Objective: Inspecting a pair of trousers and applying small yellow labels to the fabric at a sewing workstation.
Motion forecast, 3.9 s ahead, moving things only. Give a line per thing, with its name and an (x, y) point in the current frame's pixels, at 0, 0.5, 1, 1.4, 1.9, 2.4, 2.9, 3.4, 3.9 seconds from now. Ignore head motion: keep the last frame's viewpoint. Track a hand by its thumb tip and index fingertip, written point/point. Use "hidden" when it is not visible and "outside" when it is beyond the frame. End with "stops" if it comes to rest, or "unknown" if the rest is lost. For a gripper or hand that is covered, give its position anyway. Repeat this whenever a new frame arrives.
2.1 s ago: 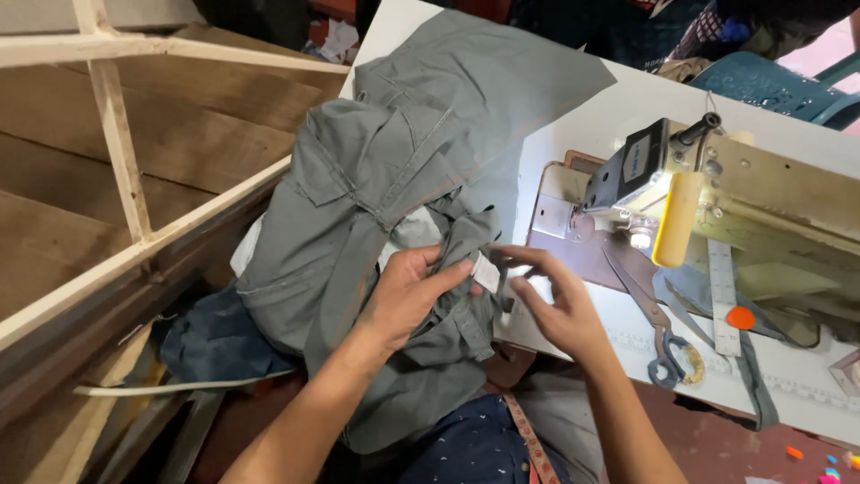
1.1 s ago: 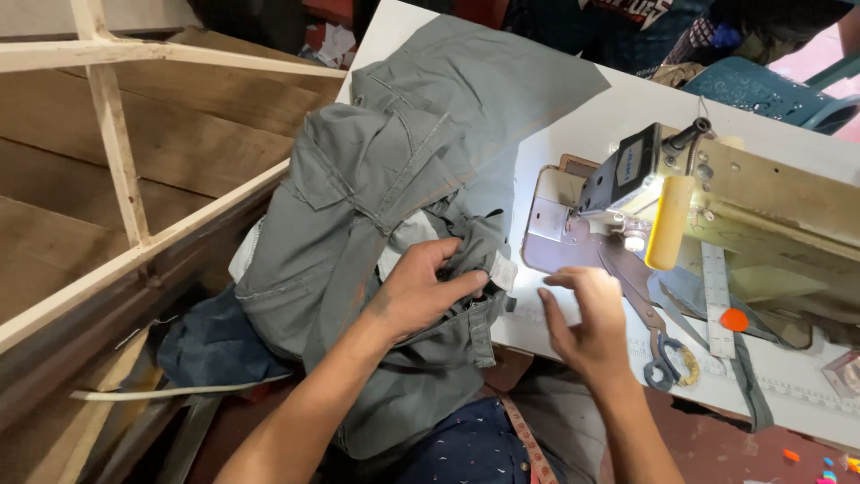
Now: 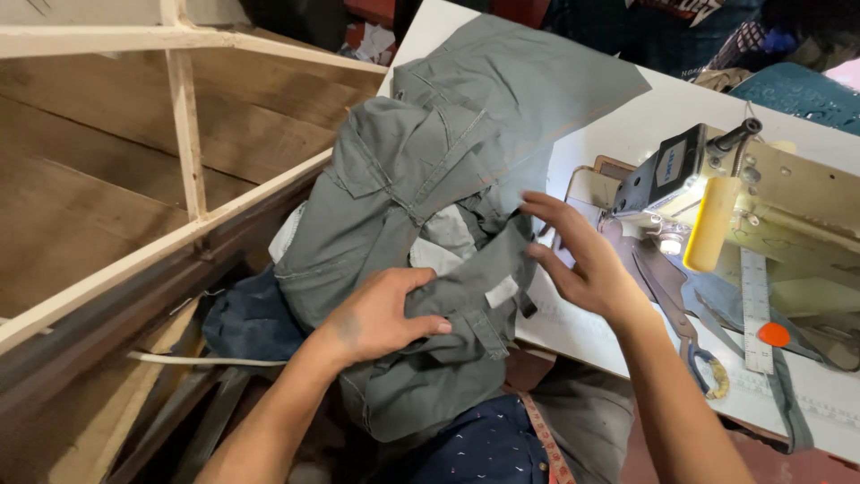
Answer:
left hand: (446, 321)/(439, 284) (420, 311)/(405, 295) (389, 350)/(398, 312) (401, 324)/(395, 285) (455, 268)/(456, 255) (446, 262)/(449, 265) (443, 253)/(446, 261) (465, 286)/(450, 281) (467, 298)/(451, 288)
right hand: (527, 250)/(520, 212) (505, 226)/(510, 217) (495, 220)/(499, 211) (502, 209)/(518, 208) (499, 273)/(507, 265) (457, 322)/(463, 291) (447, 318)/(456, 285) (474, 313)/(476, 291) (476, 297)/(476, 288)

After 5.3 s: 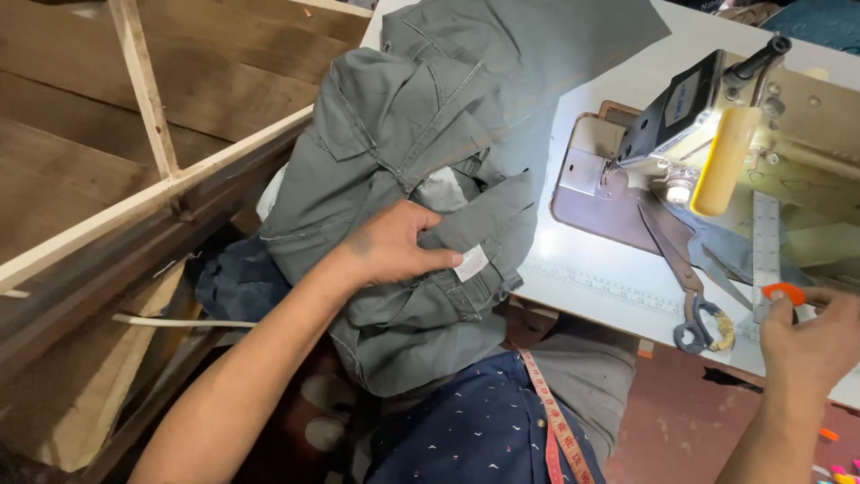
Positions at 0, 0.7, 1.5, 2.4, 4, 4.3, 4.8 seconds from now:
grey-green trousers: (417, 181) (409, 191) (396, 197) (383, 193) (402, 176) (398, 172) (394, 161)
orange tailor's chalk: (783, 293) (480, 258) (477, 285) hidden (722, 266) stops
left hand: (458, 259)/(456, 259) (458, 260)/(442, 259) (452, 263)/(434, 268) (442, 258)/(426, 267) (419, 174)/(419, 178) (427, 189)/(422, 169) unknown
right hand: (786, 294)/(795, 297) (481, 264)/(485, 241) (479, 287)/(479, 278) (582, 279)/(583, 269) (489, 258)/(485, 240) (499, 266)/(495, 247) (503, 257)/(501, 240)

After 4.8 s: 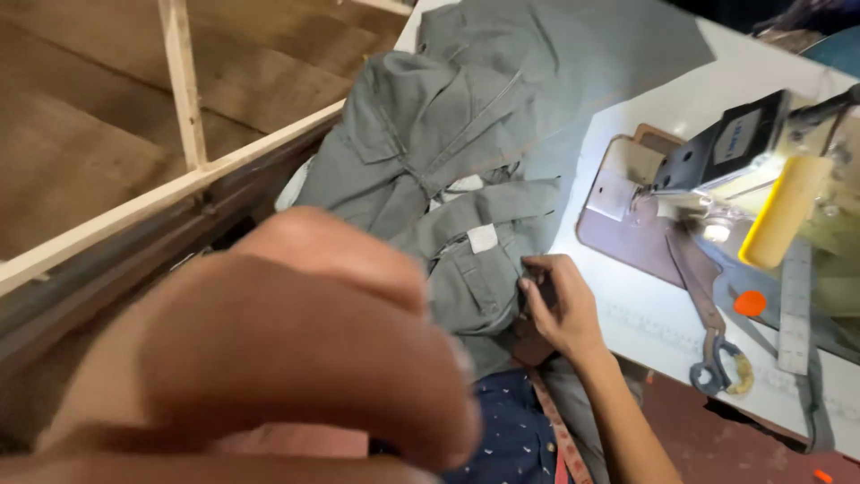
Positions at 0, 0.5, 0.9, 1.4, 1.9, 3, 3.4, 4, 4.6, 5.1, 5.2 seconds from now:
grey-green trousers: (443, 181) (443, 181) (439, 185) (426, 193) (431, 185) (465, 176) (462, 185) stops
large tailor's scissors: (709, 316) (709, 316) (709, 316) (709, 316) (709, 316) (600, 300) (598, 296) (592, 298) (608, 302) (589, 304) (589, 305)
right hand: (528, 273)/(527, 256) (606, 290)/(607, 268) (515, 328)/(516, 305) (509, 291)/(506, 303) (572, 277)/(574, 269) (578, 300)/(590, 310) (575, 293)/(583, 295) (572, 293)/(581, 293) (591, 294)/(596, 297) (567, 305)/(574, 306) (564, 301)/(574, 300)

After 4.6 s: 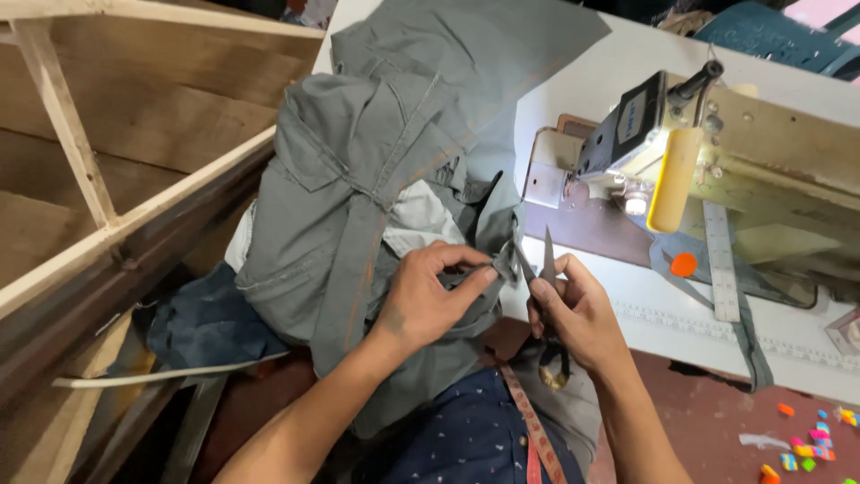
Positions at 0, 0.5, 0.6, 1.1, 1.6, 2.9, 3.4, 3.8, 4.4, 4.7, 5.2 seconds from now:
large tailor's scissors: (547, 289) (529, 294) (529, 294) (532, 280) (528, 283) (618, 291) (528, 279) (526, 266) (524, 263) (521, 263) (537, 267)
left hand: (489, 273)/(492, 261) (493, 283)/(496, 268) (493, 284)/(495, 271) (488, 286)/(492, 272) (496, 284)/(493, 273) (470, 259)/(458, 237) (501, 252)/(504, 241) (500, 262)/(505, 254) (489, 264)/(498, 254) (486, 269)/(496, 257) (487, 273)/(503, 253)
right hand: (533, 284)/(538, 286) (512, 298)/(520, 298) (508, 295)/(519, 292) (513, 284)/(521, 286) (509, 287)/(520, 285) (594, 278)/(613, 274) (516, 283)/(522, 279) (509, 267)/(517, 266) (507, 266)/(517, 263) (505, 266)/(517, 259) (516, 270)/(529, 267)

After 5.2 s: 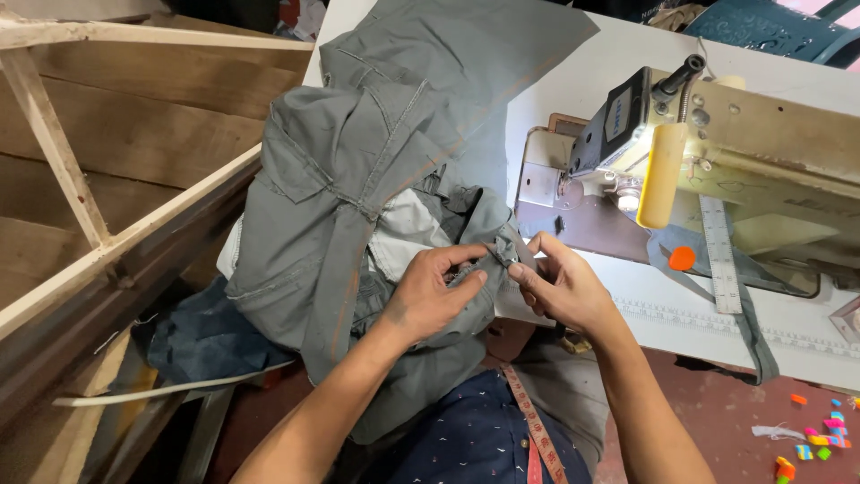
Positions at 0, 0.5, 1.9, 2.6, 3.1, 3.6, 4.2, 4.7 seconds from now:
grey-green trousers: (376, 208) (376, 208) (379, 202) (379, 176) (380, 201) (374, 202) (376, 181) (381, 172)
large tailor's scissors: (531, 265) (558, 301) (644, 269) stops
grey fabric belt loop: hidden hidden (508, 265) outside (804, 316) stops
left hand: (479, 273)/(495, 253) (476, 271)/(491, 253) (446, 251)/(444, 252) (434, 257)/(428, 247) (457, 257)/(470, 252) (508, 288)/(504, 266) (501, 294)/(506, 286) (494, 297)/(504, 275)
right hand: (510, 269)/(522, 265) (520, 257)/(530, 256) (499, 281)/(510, 251) (858, 338)/outside (526, 309)/(523, 287) (515, 282)/(506, 288) (509, 283)/(508, 298) (506, 287)/(502, 297)

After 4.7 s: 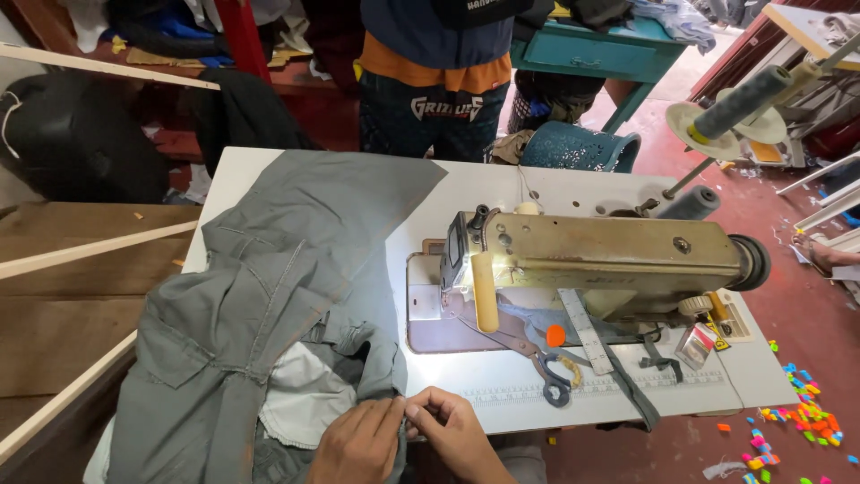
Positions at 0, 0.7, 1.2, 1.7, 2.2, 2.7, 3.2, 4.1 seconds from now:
grey-green trousers: (269, 329) (267, 327) (269, 329) (259, 365) (259, 362) (263, 336) stops
left hand: (397, 420)/(402, 396) (399, 410)/(392, 430) (391, 408)/(385, 424) (386, 429)/(381, 446) (400, 406)/(397, 414) (354, 368)/(349, 388) (334, 302)/(323, 323) (358, 249)/(338, 270)
right hand: (408, 407)/(407, 417) (412, 411)/(402, 415) (409, 413)/(412, 419) (422, 408)/(415, 409) (419, 414)/(415, 417) (435, 386)/(425, 381) (432, 393)/(424, 395) (432, 394)/(424, 397)

